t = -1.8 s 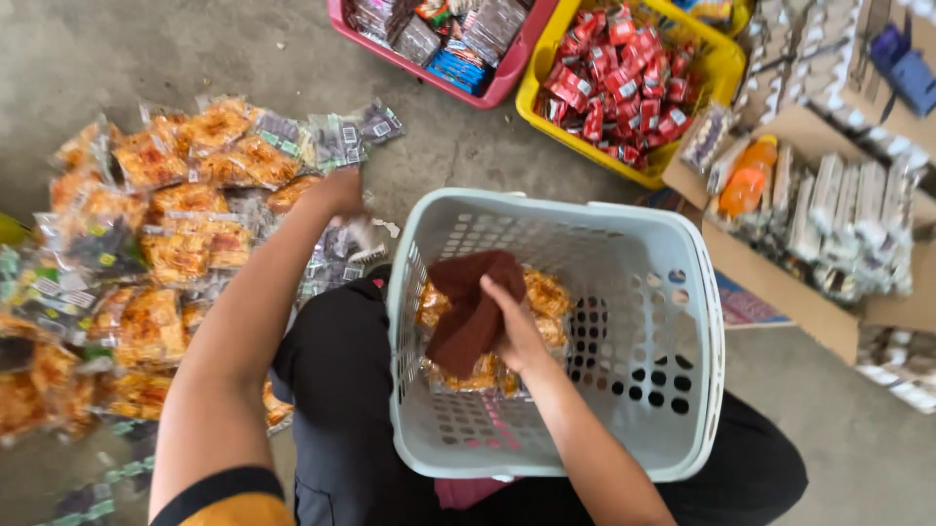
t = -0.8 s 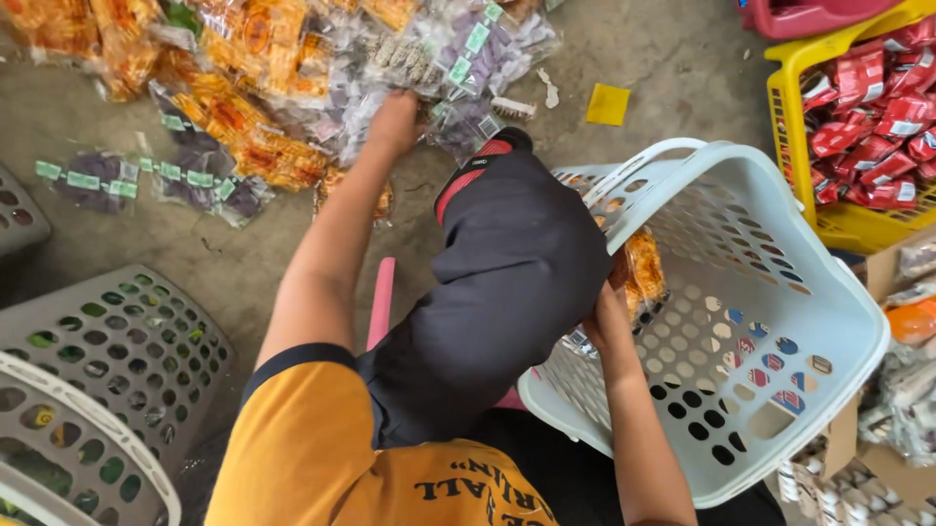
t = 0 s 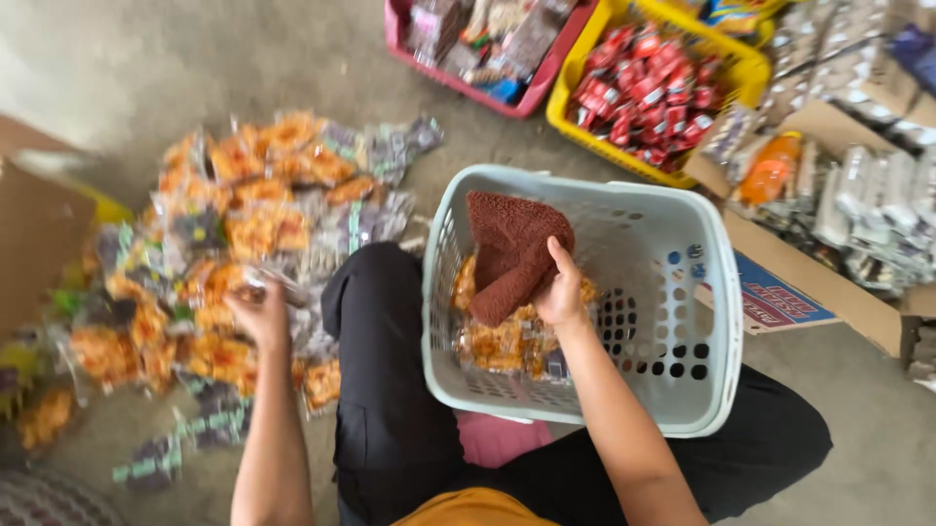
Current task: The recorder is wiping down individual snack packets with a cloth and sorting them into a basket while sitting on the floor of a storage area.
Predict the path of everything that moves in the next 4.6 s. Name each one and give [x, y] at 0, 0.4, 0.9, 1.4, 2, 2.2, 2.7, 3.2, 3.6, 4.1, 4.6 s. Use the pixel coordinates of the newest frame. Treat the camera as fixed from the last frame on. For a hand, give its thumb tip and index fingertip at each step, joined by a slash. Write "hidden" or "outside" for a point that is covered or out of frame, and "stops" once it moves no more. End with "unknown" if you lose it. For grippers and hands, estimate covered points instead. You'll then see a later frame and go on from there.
brown cloth: [512, 251] [519, 253] [564, 264] [548, 248] [545, 259] [536, 262] [582, 248] [554, 248] [582, 257] [531, 264] [505, 260]
striped biscuit packet: [269, 285] [446, 162] [531, 283] [528, 256] [514, 299] [483, 244] [532, 271] [535, 226] [560, 272] [491, 193] [477, 215]
left hand: [278, 276]/[251, 278] [450, 190]/[451, 165] [528, 288]/[531, 259] [516, 277]/[518, 251] [516, 305]/[506, 217] [483, 242]/[464, 204] [531, 295]/[523, 259] [516, 288]/[518, 267] [538, 286]/[535, 275] [464, 225]/[469, 212] [493, 252]/[478, 232]
right hand: [551, 237]/[525, 228] [596, 233]/[552, 204] [576, 239]/[543, 230] [551, 242]/[541, 236] [571, 240]/[546, 236] [579, 248]/[529, 232] [582, 234]/[611, 225] [532, 248]/[538, 230] [620, 228]/[583, 227] [583, 245]/[550, 233] [519, 251]/[502, 238]

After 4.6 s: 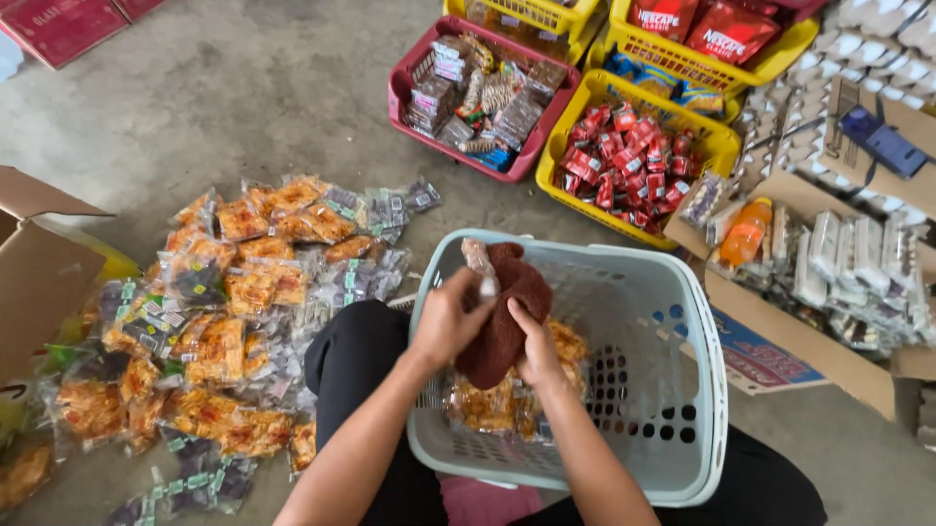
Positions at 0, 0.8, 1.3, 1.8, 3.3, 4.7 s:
brown cloth: [505, 311] [492, 334] [501, 356] [528, 375] [507, 382] [498, 362]
striped biscuit packet: [480, 267] [410, 170] hidden hidden hidden hidden
striped biscuit packet: hidden [401, 310] [401, 310] [401, 310] hidden [342, 345]
left hand: [493, 302]/[479, 283] [426, 174]/[407, 168] [368, 275]/[366, 266] [366, 333]/[356, 316] [376, 337]/[372, 328] [356, 349]/[339, 326]
right hand: [518, 303]/[502, 291] [474, 339]/[481, 333] [493, 363]/[504, 344] [511, 389]/[513, 395] [491, 387]/[495, 380] [481, 368]/[491, 357]

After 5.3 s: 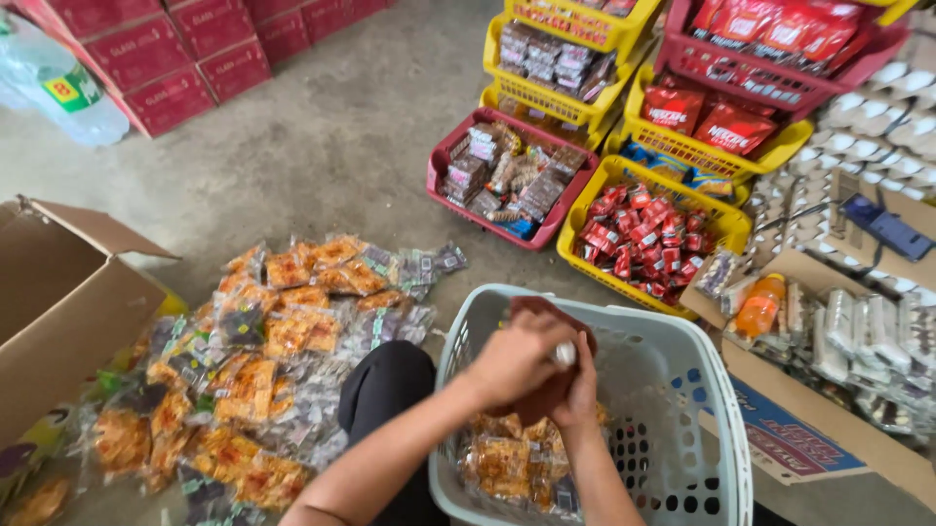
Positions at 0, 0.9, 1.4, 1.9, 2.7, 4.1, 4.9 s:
brown cloth: [553, 358] [621, 346] [588, 353] [574, 363] [605, 351] [610, 365] [492, 419]
striped biscuit packet: [560, 352] [585, 358] [600, 322] [539, 345] [588, 344] [578, 378] hidden
left hand: [557, 361]/[571, 333] [589, 362]/[583, 357] [560, 361]/[573, 335] [558, 342]/[551, 329] [566, 379]/[583, 346] [575, 395]/[569, 362] [432, 303]/[427, 295]
right hand: [588, 335]/[554, 321] [627, 328]/[627, 328] [589, 338]/[597, 332] [571, 344]/[569, 342] [605, 334]/[589, 323] [634, 340]/[597, 335] [502, 452]/[508, 421]

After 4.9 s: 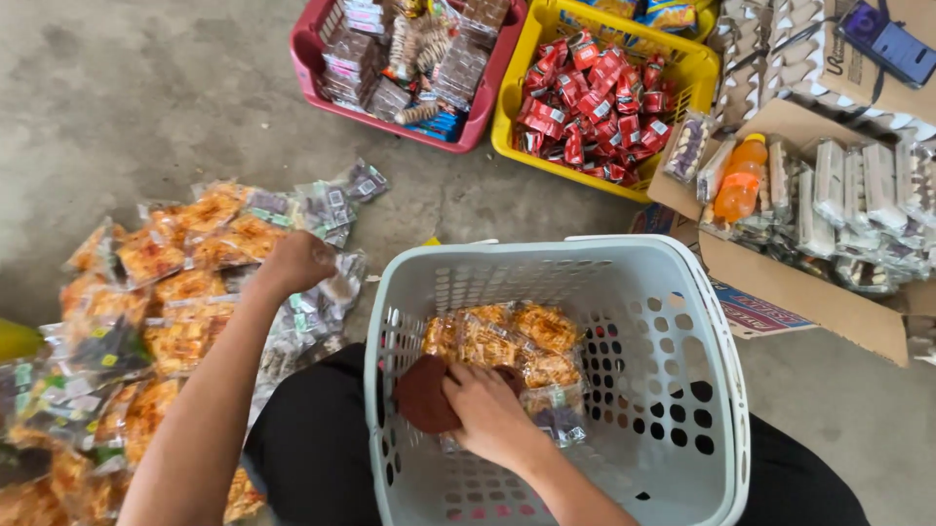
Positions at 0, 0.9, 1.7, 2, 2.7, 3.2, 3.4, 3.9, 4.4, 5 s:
brown cloth: [434, 394] [443, 383] [472, 379] [461, 378] [459, 336] [523, 272] [566, 270] [575, 276] [576, 262] [523, 270]
pair of striped biscuit packets: hidden [310, 375] [310, 375] [279, 314] [234, 299] [543, 270] [536, 274] [566, 292] [537, 301] [510, 296]
left hand: [334, 262]/[326, 252] [300, 273]/[303, 269] [266, 298]/[273, 279] [288, 337]/[292, 316] [250, 304]/[242, 298] [558, 328]/[539, 294] [549, 326]/[536, 284] [562, 343]/[537, 311] [529, 330]/[507, 296] [480, 303]/[515, 318]
right hand: [453, 430]/[453, 391] [468, 419]/[455, 373] [481, 403]/[467, 366] [475, 399]/[463, 362] [470, 341]/[474, 337] [571, 274]/[541, 258] [559, 274]/[552, 257] [620, 258]/[604, 243] [586, 270]/[588, 235] [524, 296]/[526, 264]

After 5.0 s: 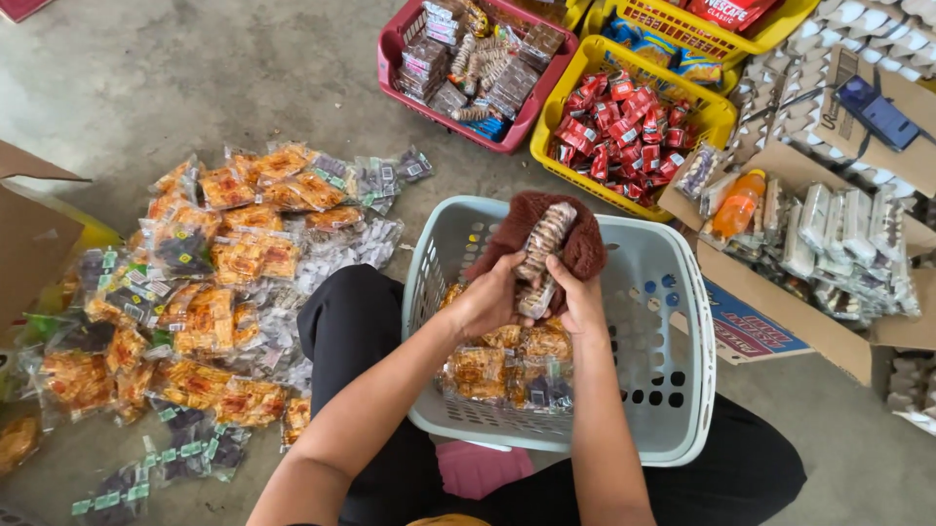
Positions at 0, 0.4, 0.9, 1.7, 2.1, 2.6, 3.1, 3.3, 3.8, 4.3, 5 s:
brown cloth: [556, 241] [559, 243] [568, 268] [547, 251] [544, 259] [562, 240] [584, 269] [587, 242] [533, 249] [550, 258] [551, 278]
pair of striped biscuit packets: [543, 256] [531, 239] [536, 236] [579, 281] [558, 237] [584, 283] [546, 265] [537, 274] [459, 154] [436, 153] hidden
left hand: [520, 253]/[543, 275] [521, 256]/[536, 263] [508, 238]/[529, 250] [567, 299]/[558, 296] [554, 273]/[537, 258] [561, 297]/[561, 282] [532, 267]/[520, 245] [528, 272]/[521, 247] [447, 164]/[438, 132] [440, 144]/[424, 146] [372, 203]/[371, 205]
right hand: [554, 259]/[558, 240] [539, 268]/[540, 255] [608, 258]/[565, 233] [598, 263]/[572, 262] [574, 262]/[549, 243] [642, 261]/[596, 241] [607, 258]/[593, 239] [580, 261]/[573, 243] [542, 252]/[563, 242] [546, 268]/[558, 260] [590, 276]/[581, 259]

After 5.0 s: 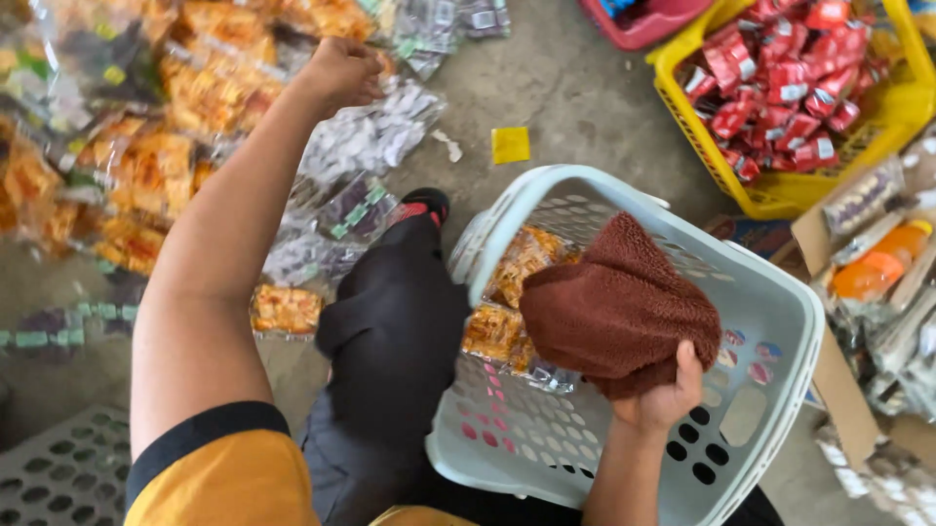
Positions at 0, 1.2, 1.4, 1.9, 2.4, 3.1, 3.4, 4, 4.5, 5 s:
brown cloth: [622, 307] [586, 297] [610, 284] [715, 281] [705, 296] [769, 277] [744, 262] [690, 268] [684, 289] [648, 266]
clear packet of white snacks: hidden [263, 180] [283, 172] [709, 337] [689, 289] [731, 343] [721, 364] [624, 272] [609, 265] hidden
left hand: [387, 63]/[385, 62] [307, 194]/[257, 158] [309, 180]/[280, 161] [698, 379]/[756, 300] [696, 324]/[718, 289] [726, 375]/[736, 313] [722, 347]/[730, 319] [640, 242]/[634, 210] [632, 235]/[674, 246] [622, 225]/[630, 232]
right hand: [683, 341]/[673, 294] [650, 303]/[636, 268] [691, 299]/[665, 261] [777, 336]/[726, 278] [759, 318]/[722, 267] [757, 314]/[727, 276] [781, 306]/[761, 269] [663, 314]/[622, 262] [617, 347]/[616, 283] [622, 321]/[610, 271]

